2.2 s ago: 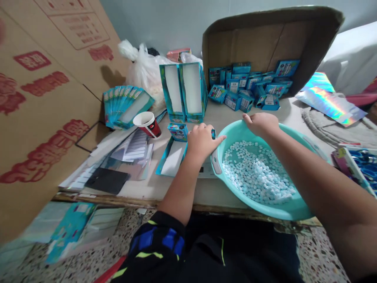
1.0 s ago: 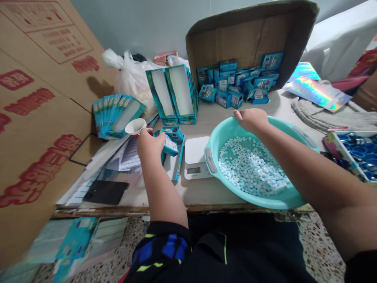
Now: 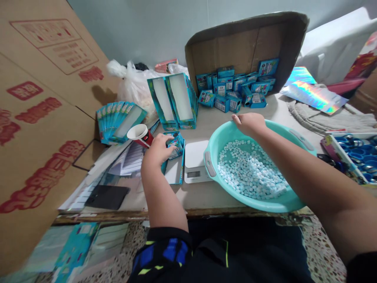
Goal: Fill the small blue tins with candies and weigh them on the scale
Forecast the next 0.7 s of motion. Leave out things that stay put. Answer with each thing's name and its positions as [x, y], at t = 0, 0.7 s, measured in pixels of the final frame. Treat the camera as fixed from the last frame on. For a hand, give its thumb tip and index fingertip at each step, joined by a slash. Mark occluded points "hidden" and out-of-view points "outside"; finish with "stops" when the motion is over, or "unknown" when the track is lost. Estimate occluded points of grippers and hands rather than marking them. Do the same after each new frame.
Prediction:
small blue candy box: [174, 147] [169, 154]
left hand: [175, 146]/[174, 139] [163, 141]/[150, 135]

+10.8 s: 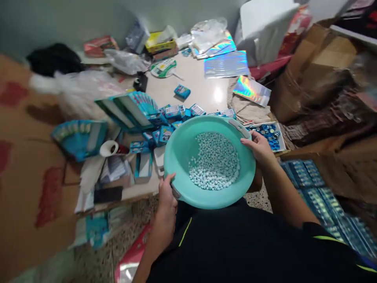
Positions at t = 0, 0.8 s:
teal plastic basin of candies: [210, 162] outside
left hand: [175, 172]/[175, 170] outside
right hand: [239, 140]/[243, 138] outside/[90, 263]

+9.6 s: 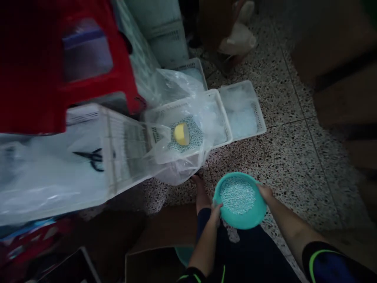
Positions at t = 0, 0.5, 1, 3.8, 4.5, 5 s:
teal plastic basin of candies: [240, 201] [217, 160] [217, 157] hidden hidden hidden
yellow scoop cup: [182, 134] [182, 134] [182, 134] [190, 143] [196, 124] [190, 131]
clear plastic bag of candies: [181, 132] [181, 132] [181, 132] [191, 131] [188, 135] [187, 135]
right hand: [254, 175]/[256, 177] [230, 155]/[231, 155] [232, 160]/[230, 160] [185, 142]/[181, 140] [198, 130]/[197, 117] unknown

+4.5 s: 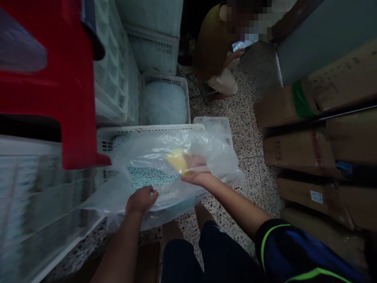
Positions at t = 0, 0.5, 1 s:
yellow scoop cup: [178, 161] [167, 167] [157, 173]

